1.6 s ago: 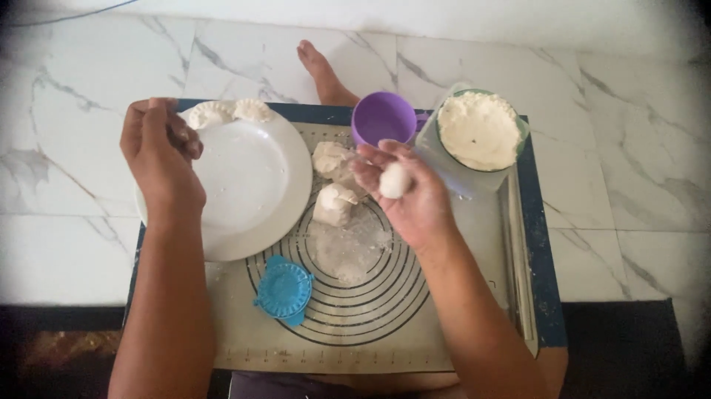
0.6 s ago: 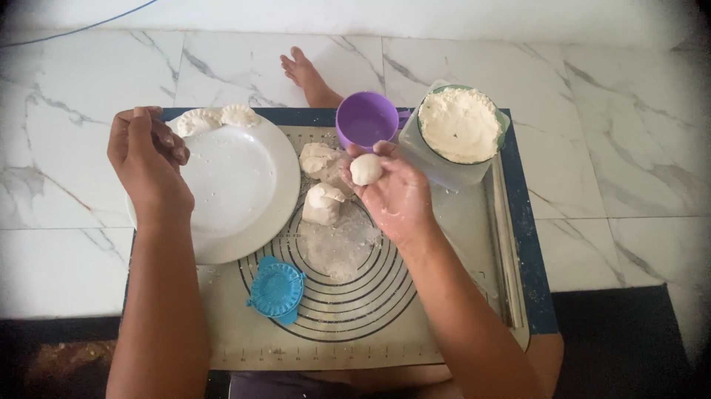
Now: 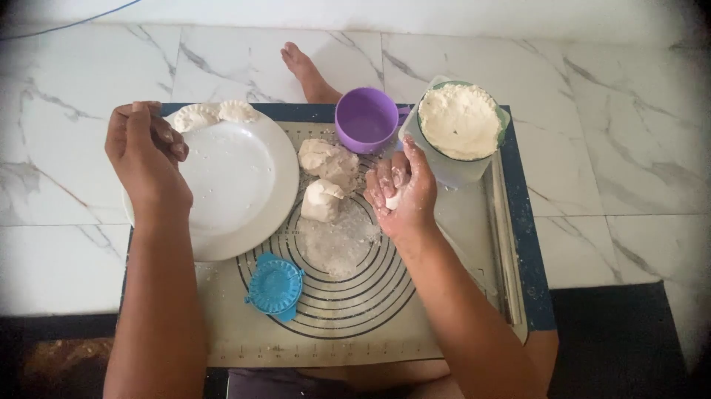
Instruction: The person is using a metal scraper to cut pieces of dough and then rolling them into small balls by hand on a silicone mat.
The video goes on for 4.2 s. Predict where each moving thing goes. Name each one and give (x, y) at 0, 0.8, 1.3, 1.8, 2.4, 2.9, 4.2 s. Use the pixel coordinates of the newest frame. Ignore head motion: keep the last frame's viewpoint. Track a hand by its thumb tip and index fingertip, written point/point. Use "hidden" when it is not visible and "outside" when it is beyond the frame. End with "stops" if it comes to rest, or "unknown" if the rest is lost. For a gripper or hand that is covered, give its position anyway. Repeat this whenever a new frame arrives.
small white dough ball: (393, 198) (386, 183) (372, 166) (394, 193) (370, 178) (376, 171) (388, 178)
right hand: (411, 139)/(409, 181) (392, 141)/(381, 168) (386, 146)/(367, 141) (411, 137)/(402, 179) (373, 158)/(365, 155) (398, 144)/(383, 149) (399, 144)/(386, 165)

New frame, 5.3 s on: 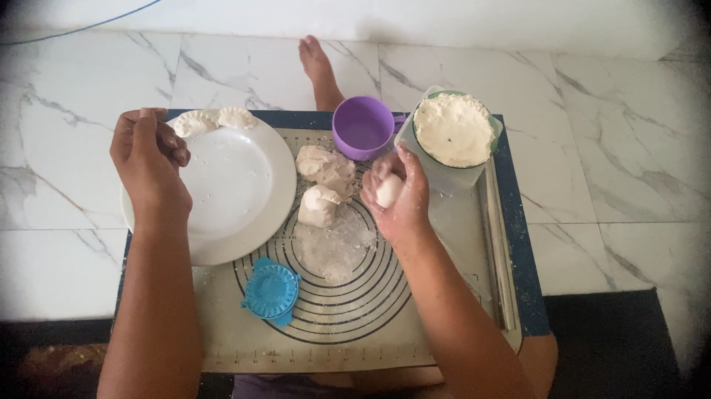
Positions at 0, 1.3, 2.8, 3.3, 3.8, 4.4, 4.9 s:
small white dough ball: (389, 190) (374, 186) (379, 182) (372, 176) (391, 194) (391, 189) (369, 175)
right hand: (404, 146)/(392, 175) (370, 169)/(368, 162) (391, 148)/(376, 162) (387, 160)/(368, 150) (402, 146)/(393, 186) (402, 147)/(391, 181) (349, 176)/(350, 169)

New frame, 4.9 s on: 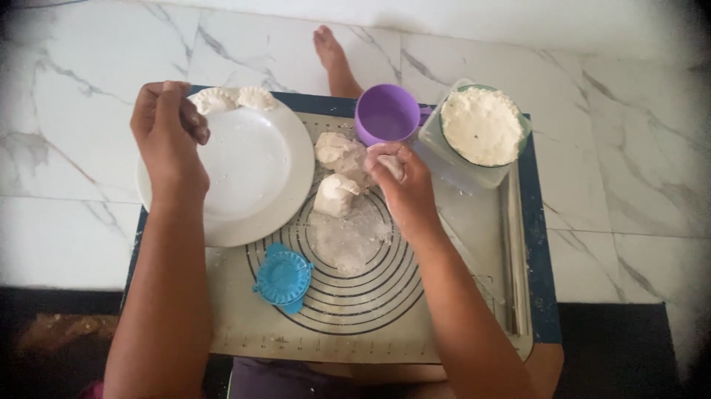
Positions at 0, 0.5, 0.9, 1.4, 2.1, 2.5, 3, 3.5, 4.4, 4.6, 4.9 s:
small white dough ball: (390, 167) (396, 174) (411, 174) (406, 192) (409, 183) (407, 175) (392, 166) (402, 175) (404, 177) (420, 190) (401, 166)
right hand: (369, 167)/(370, 159) (403, 151)/(392, 154) (428, 142)/(416, 157) (440, 137)/(421, 173) (428, 144)/(423, 152) (432, 141)/(412, 153) (403, 147)/(389, 141) (423, 145)/(401, 157) (420, 144)/(407, 160) (444, 141)/(426, 169) (418, 139)/(399, 142)

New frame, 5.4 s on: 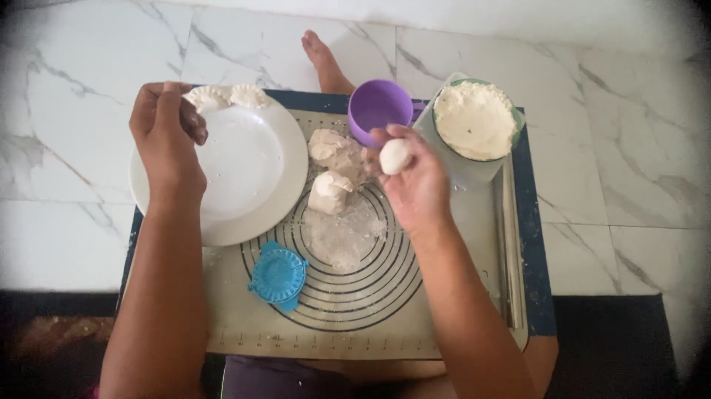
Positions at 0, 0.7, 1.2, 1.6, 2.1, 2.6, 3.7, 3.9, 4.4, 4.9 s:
small white dough ball: (396, 156) (388, 166) (389, 157) (418, 184) (406, 175) (397, 159) (392, 164) (407, 182) (377, 165) (341, 191)
left hand: (171, 89)/(187, 91) (169, 88)/(185, 90) (169, 88)/(183, 90) (166, 87)/(181, 88) (169, 84)/(183, 86) (170, 85)/(185, 89) (172, 86)/(188, 88) (175, 87)/(188, 87) (321, 185)/(343, 153) (344, 198)/(353, 174)
right hand: (410, 136)/(393, 126) (397, 141)/(385, 133) (407, 136)/(386, 128) (455, 132)/(425, 181) (427, 132)/(417, 153) (413, 135)/(399, 133) (402, 143)/(398, 138) (431, 130)/(417, 172) (355, 188)/(383, 137) (329, 207)/(344, 171)

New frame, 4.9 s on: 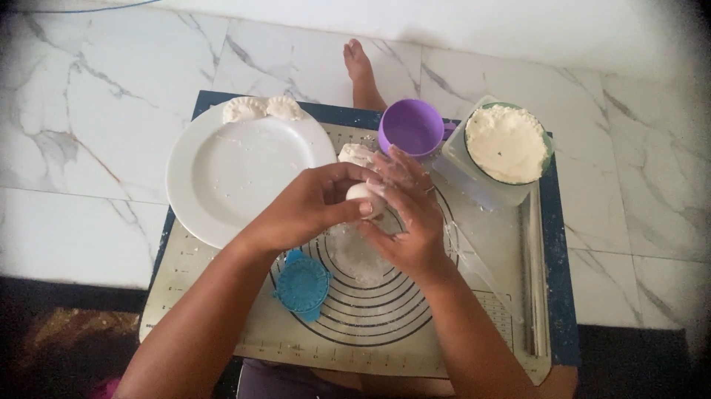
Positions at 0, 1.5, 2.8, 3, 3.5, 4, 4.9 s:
small white dough ball: (364, 201) (362, 195) (369, 185) (371, 181) (375, 187) (376, 183) (383, 187)
left hand: (368, 209)/(376, 184) (375, 211)/(372, 174) (365, 191)/(361, 162) (378, 203)/(373, 162) (375, 208)/(369, 171) (377, 205)/(368, 155) (375, 205)/(370, 170)
right hand: (350, 216)/(369, 182) (345, 207)/(368, 173) (373, 191)/(379, 159) (369, 189)/(378, 172) (379, 190)/(382, 189) (378, 183)/(380, 183) (381, 182)/(381, 178)

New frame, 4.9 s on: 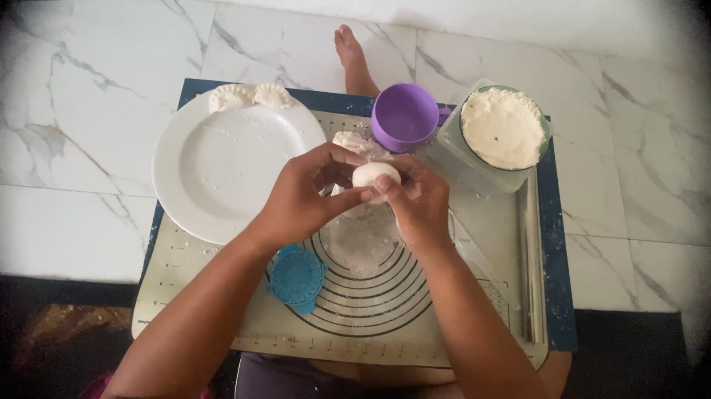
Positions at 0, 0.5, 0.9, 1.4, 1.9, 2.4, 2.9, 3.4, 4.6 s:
right hand: (373, 176)/(374, 172) (380, 173)/(380, 174) (383, 173)/(381, 174) (380, 174)/(376, 179) (388, 172)/(382, 170) (386, 172)/(387, 177) (386, 175)/(386, 175) (383, 176)/(383, 177) (390, 174)/(380, 178)

